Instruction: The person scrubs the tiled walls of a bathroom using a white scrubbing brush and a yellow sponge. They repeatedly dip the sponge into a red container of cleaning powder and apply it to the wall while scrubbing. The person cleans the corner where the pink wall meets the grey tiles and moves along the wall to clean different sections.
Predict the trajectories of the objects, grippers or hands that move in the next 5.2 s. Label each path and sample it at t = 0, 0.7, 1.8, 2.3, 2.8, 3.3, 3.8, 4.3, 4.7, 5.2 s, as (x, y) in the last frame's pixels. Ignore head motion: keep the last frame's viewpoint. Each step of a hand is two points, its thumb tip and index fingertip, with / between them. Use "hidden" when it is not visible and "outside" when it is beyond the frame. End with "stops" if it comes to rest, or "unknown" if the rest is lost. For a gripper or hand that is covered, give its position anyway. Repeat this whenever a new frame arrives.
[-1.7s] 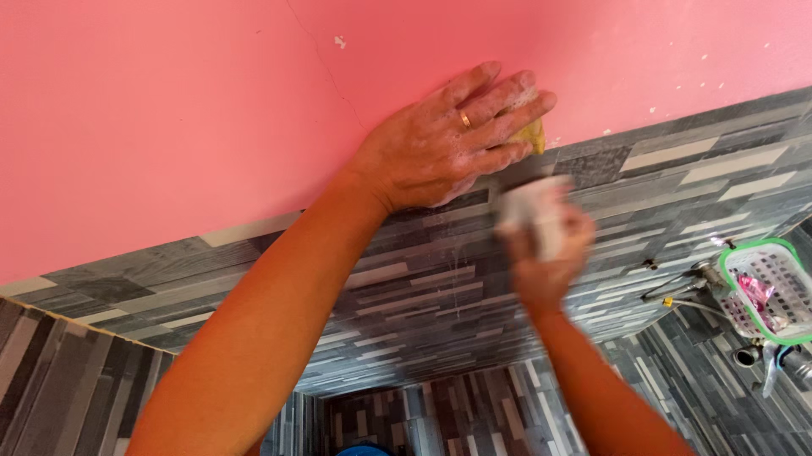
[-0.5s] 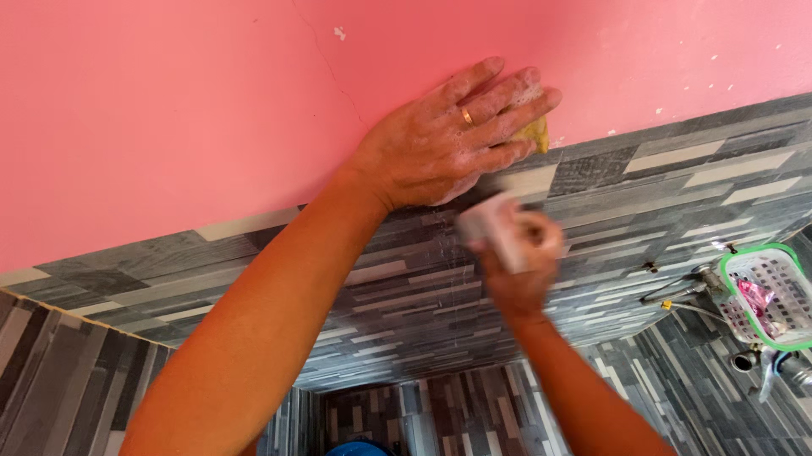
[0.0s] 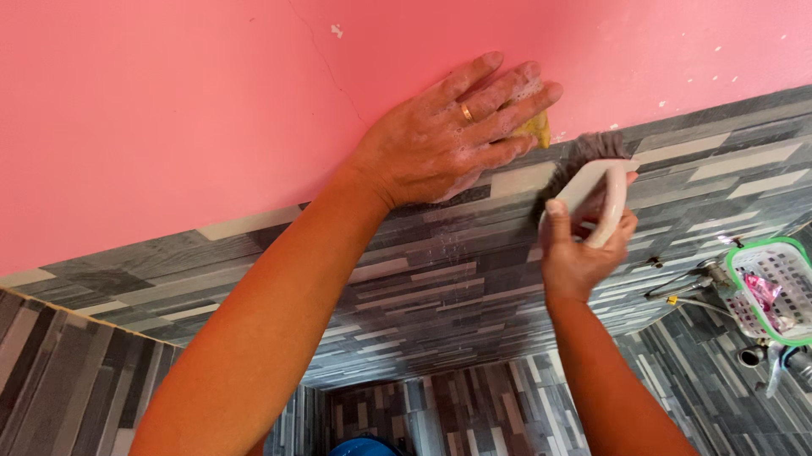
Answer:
white scrubbing brush: (586, 193) (521, 231) (538, 156) (472, 174) (393, 254) (227, 296) (247, 310) (95, 330) (105, 326) (129, 319)
yellow sponge: (533, 124) (533, 123) (563, 72) (514, 64) outside (66, 45) (111, 99) (8, 120) outside outside
left hand: (482, 165)/(524, 138) (475, 169)/(525, 136) (487, 193)/(475, 160) (484, 173)/(399, 190) (348, 257)/(335, 238) (240, 271)/(157, 319) (273, 296)/(190, 288) (180, 295)/(118, 332) (201, 283)/(66, 302) (207, 290)/(77, 319)
right hand: (526, 209)/(578, 192) (495, 248)/(535, 223) (546, 212)/(535, 96) (538, 204)/(468, 92) (434, 72)/(371, 84) (207, 114)/(69, 90) (267, 151)/(130, 135) (211, 171)/(12, 191) (203, 159)/outside (189, 188)/outside

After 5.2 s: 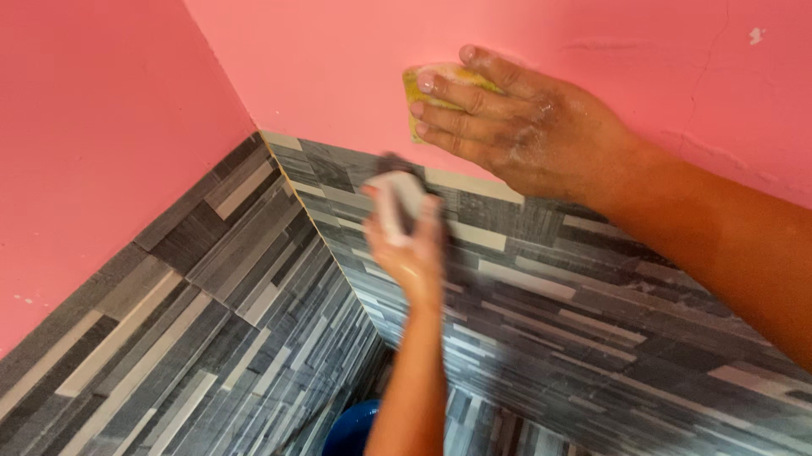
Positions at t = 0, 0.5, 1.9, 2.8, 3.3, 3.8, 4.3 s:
white scrubbing brush: (401, 200) (451, 209) (512, 262) (424, 195) (395, 190) (377, 193) (369, 181)
yellow sponge: (438, 94) (448, 94) (464, 74) (442, 87) (353, 72) (315, 60) (322, 64)
left hand: (437, 208)/(385, 188) (481, 223)/(425, 195) (535, 272)/(497, 237) (456, 208)/(399, 174) (403, 195)/(373, 172) (400, 199)/(362, 182) (383, 182)/(338, 155)
right hand: (476, 149)/(419, 121) (492, 147)/(421, 118) (504, 123)/(438, 102) (482, 144)/(413, 116) (402, 114)/(339, 99) (346, 123)/(298, 88) (358, 128)/(308, 93)

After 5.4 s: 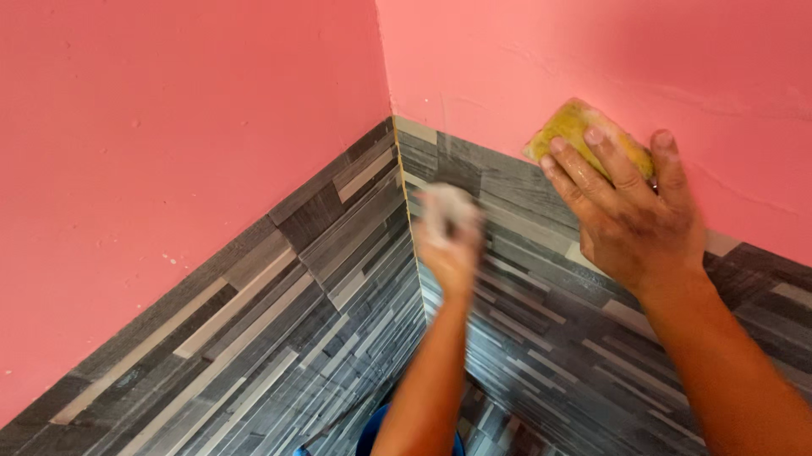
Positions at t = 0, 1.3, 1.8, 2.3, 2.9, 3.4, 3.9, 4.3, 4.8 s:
white scrubbing brush: (450, 213) (451, 164) (462, 183) (434, 182) (439, 134) (440, 228) (448, 175) (448, 178) (453, 126)
yellow sponge: (587, 144) (605, 151) (611, 151) (612, 157) (604, 154) (619, 166) (614, 167) (628, 161) (625, 166)
left hand: (469, 210)/(433, 191) (482, 173)/(434, 142) (491, 194)/(442, 165) (458, 175)/(419, 156) (468, 140)/(422, 112) (455, 216)/(424, 206) (471, 175)/(424, 146) (472, 179)/(436, 153) (479, 134)/(438, 103)
right hand: (584, 187)/(553, 158) (597, 190)/(563, 163) (602, 191)/(569, 163) (601, 197)/(568, 169) (593, 198)/(561, 169) (613, 205)/(573, 173) (609, 205)/(573, 175) (617, 209)/(582, 173) (612, 215)/(581, 180)

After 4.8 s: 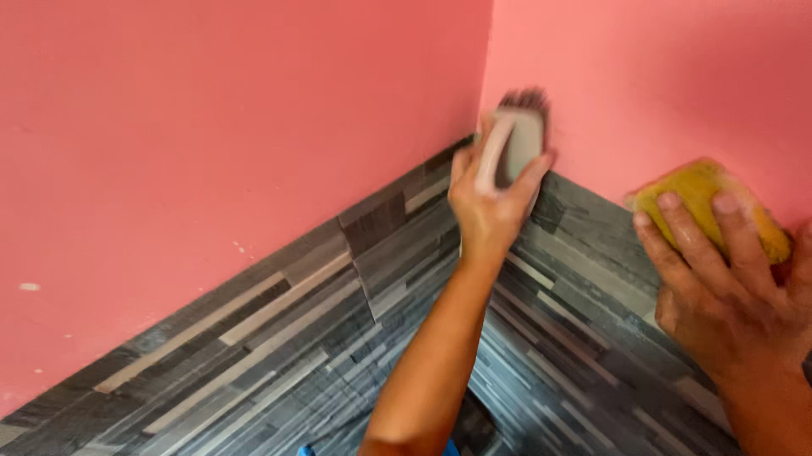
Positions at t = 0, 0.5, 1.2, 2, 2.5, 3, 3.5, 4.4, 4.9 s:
white scrubbing brush: (515, 148) (486, 278) (542, 307) (606, 323) (594, 320) (581, 349) (577, 345) (521, 266) (552, 184)
yellow sponge: (705, 213) (684, 208) (696, 269) (716, 287) (722, 287) (731, 300) (744, 312) (720, 293) (717, 294)
left hand: (542, 160)/(503, 122) (500, 278)/(480, 267) (565, 316)/(523, 282) (625, 321)/(589, 295) (616, 323)/(570, 295) (603, 341)/(554, 311) (594, 328)/(556, 310) (539, 267)/(504, 246) (584, 198)/(537, 166)
right hand: (682, 263)/(651, 222) (654, 257)/(627, 222) (679, 305)/(649, 275) (692, 327)/(666, 289) (692, 326)/(664, 290) (698, 333)/(678, 305) (709, 341)/(684, 314) (665, 324)/(664, 288) (661, 322)/(663, 290)

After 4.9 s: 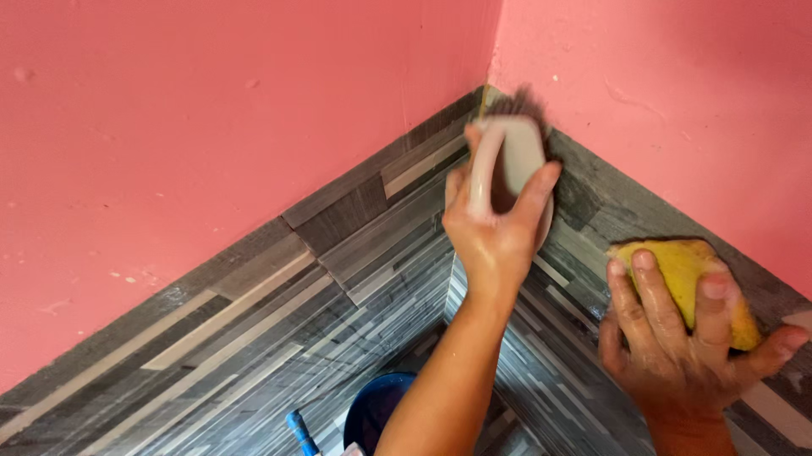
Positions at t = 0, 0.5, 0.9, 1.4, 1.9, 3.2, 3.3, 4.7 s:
white scrubbing brush: (511, 167) (489, 275) (492, 228) (529, 248) (535, 262) (479, 254) (531, 295) (623, 334)
yellow sponge: (681, 285) (699, 297) (777, 300) (754, 281) (739, 271) (758, 291) (756, 288) (781, 286)
left hand: (547, 184)/(495, 146) (504, 267)/(470, 254) (486, 211)/(460, 197) (529, 249)/(512, 223) (554, 258)/(515, 227) (505, 255)/(475, 232) (545, 290)/(512, 259) (588, 319)/(551, 286)
right hand: (622, 311)/(627, 278) (669, 323)/(647, 289) (738, 339)/(733, 303) (709, 316)/(704, 280) (702, 309)/(689, 278) (711, 320)/(699, 283) (713, 321)/(702, 284) (750, 328)/(747, 293)

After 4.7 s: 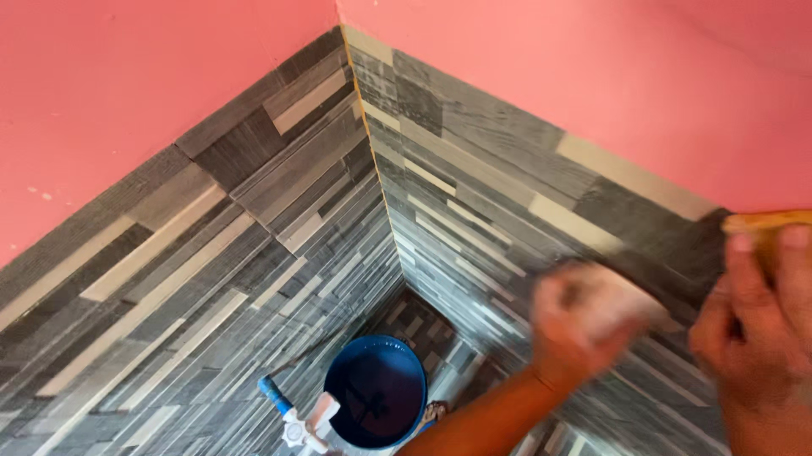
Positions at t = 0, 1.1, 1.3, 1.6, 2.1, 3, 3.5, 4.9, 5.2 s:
white scrubbing brush: (609, 300) (570, 255) (506, 220) (521, 185) (632, 208) (628, 230) (521, 181) (497, 258) (511, 265)
yellow sponge: (771, 237) (786, 216) (786, 216) (789, 222) outside outside outside (657, 199) (670, 163)
left hand: (573, 287)/(534, 256) (604, 269)/(560, 237) (534, 221)/(495, 200) (547, 194)/(515, 174) (649, 215)/(590, 166) (637, 247)/(630, 200) (558, 198)/(504, 157) (523, 258)/(474, 236) (538, 261)/(494, 239)
right hand: (740, 285)/(735, 247) (733, 267)/(714, 230) (734, 267)/(718, 230) (724, 264)/(715, 230) (708, 274)/(760, 232) (686, 280)/(774, 229) (702, 283)/(795, 226) (658, 256)/(634, 214) (651, 219)/(612, 174)

